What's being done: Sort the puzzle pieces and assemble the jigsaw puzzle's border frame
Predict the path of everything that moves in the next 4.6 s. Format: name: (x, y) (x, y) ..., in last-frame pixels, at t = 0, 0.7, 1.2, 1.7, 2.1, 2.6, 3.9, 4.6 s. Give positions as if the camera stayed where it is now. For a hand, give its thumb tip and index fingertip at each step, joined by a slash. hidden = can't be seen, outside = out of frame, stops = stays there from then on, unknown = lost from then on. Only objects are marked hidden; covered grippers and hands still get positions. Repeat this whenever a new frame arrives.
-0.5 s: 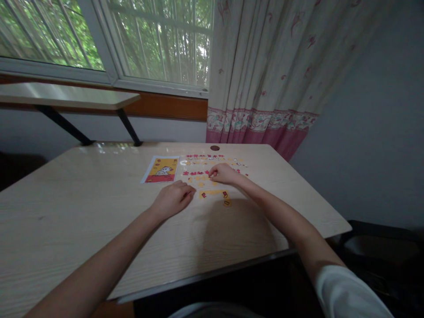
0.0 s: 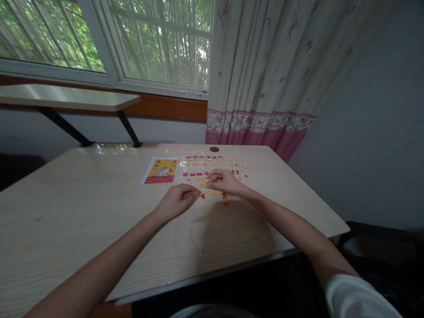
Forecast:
yellow puzzle piece with red lantern pattern: (207, 184) (204, 190) (203, 194) (202, 202) stops
yellow puzzle piece with dark outline: hidden (240, 179) (240, 179) (240, 179) (240, 179) (240, 179) (240, 179) (216, 179)
yellow puzzle piece with red patch: (246, 176) (246, 176) (246, 176) (246, 176) (246, 176) (246, 176) (245, 176) (234, 177)
left hand: (196, 194)/(200, 195) (203, 194)/(204, 197) (191, 195)/(197, 193) (192, 200)/(200, 199) (191, 200)/(199, 199) (193, 200)/(199, 199) (188, 189)/(188, 186) (187, 188)/(187, 186)
right hand: (208, 186)/(207, 181) (208, 195)/(208, 191) (208, 196)/(208, 192) (205, 205)/(205, 200) (204, 205)/(202, 203) (209, 199)/(205, 197) (247, 177)/(244, 176) (222, 182)/(217, 181)

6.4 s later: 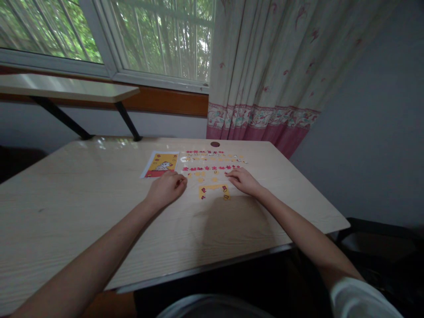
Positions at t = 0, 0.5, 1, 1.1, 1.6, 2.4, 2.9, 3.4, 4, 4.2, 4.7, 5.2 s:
yellow puzzle piece with small red tip: (189, 174) (188, 175) (181, 179) (181, 179) (203, 184) (207, 194) (203, 201) stops
left hand: (186, 181)/(184, 184) (188, 182)/(187, 181) (181, 180)/(178, 181) (179, 180)/(178, 180) (201, 185)/(200, 184) (195, 189)/(198, 187) (199, 193)/(200, 187) (199, 197)/(199, 187) (197, 193)/(198, 186) (197, 195)/(199, 187) stops
right hand: (229, 179)/(225, 177) (230, 179)/(225, 173) (232, 180)/(227, 172) (231, 180)/(226, 172) (219, 184)/(218, 181) (211, 194)/(212, 194) (209, 202)/(208, 201) (208, 201)/(206, 201) (230, 186)/(227, 185) (232, 186)/(229, 183) (227, 198)/(224, 187) (227, 198)/(223, 187)

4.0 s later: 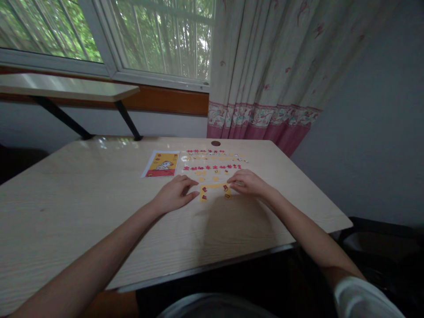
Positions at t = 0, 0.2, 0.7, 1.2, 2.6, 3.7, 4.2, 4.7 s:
left hand: (198, 192)/(199, 185) (199, 194)/(200, 187) (201, 197)/(201, 187) (200, 196)/(201, 185) (201, 196)/(203, 192) (197, 196)/(203, 196) (197, 193)/(202, 193) (197, 192)/(203, 192)
right hand: (231, 186)/(228, 185) (233, 185)/(230, 182) (228, 198)/(225, 186) (228, 197)/(224, 187) (228, 195)/(224, 189) (227, 177)/(223, 174) (220, 174)/(218, 173) (222, 178)/(220, 175)

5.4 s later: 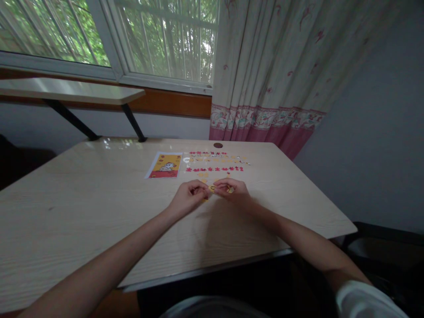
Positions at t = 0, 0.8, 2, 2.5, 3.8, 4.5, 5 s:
yellow puzzle piece with dark outline: (213, 188) (211, 194) (206, 203) stops
left hand: (209, 191)/(209, 193) (203, 191)/(205, 186) (202, 197)/(206, 189) (202, 195)/(206, 188) (204, 202)/(204, 186) unknown
right hand: (215, 190)/(214, 184) (212, 199)/(214, 194) (208, 211)/(205, 206) (222, 197)/(216, 190) (233, 180)/(231, 180) (229, 180)/(225, 176) (218, 182)/(218, 180)

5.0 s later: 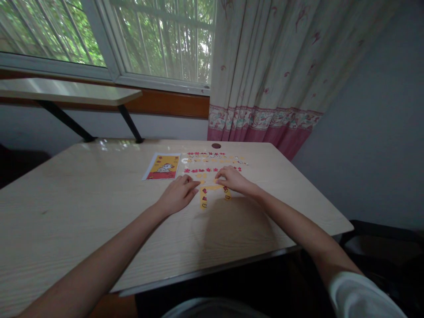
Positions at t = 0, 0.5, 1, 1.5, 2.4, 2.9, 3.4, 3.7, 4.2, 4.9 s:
plain yellow puzzle piece: (216, 181) (224, 190) (217, 196) (217, 193) (216, 195) (229, 201) stops
left hand: (197, 190)/(201, 184) (204, 194)/(207, 196) (214, 198)/(213, 202) (214, 194)/(212, 199) (212, 195)/(213, 198) (198, 190)/(197, 184) (201, 199)/(201, 187) (202, 205)/(201, 189) stops
right hand: (216, 183)/(217, 181) (227, 192)/(224, 190) (220, 197)/(220, 193) (221, 198)/(220, 193) (219, 200)/(219, 194) (232, 204)/(232, 199) (232, 206)/(229, 199) (231, 206)/(229, 202) (232, 206)/(229, 204) (231, 181)/(228, 178)

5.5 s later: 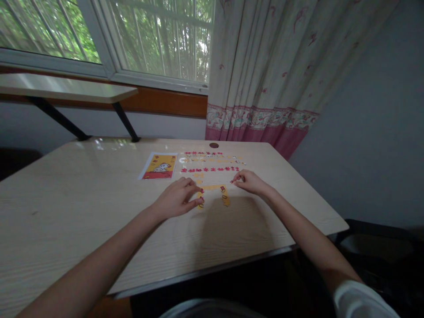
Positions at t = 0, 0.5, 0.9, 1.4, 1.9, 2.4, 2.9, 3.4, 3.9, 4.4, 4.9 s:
yellow puzzle piece with red patch: (232, 182) (220, 188) (214, 190) (215, 189) (228, 193) (226, 208) stops
left hand: (202, 201)/(203, 192) (209, 195)/(211, 196) (211, 193)/(210, 196) (208, 191)/(209, 192) (196, 196)/(196, 186) (195, 197)/(195, 187) (195, 197)/(195, 187) (196, 198)/(196, 188) (196, 198)/(196, 189) (196, 197)/(197, 189) (198, 201)/(199, 188)
right hand: (235, 183)/(234, 182) (223, 190)/(223, 189) (218, 194)/(218, 188) (221, 194)/(222, 187) (231, 196)/(231, 191) (231, 211)/(230, 204) (232, 211)/(227, 210) (231, 211)/(226, 209) (231, 211)/(226, 211) (229, 206)/(227, 203) (228, 206)/(226, 205)

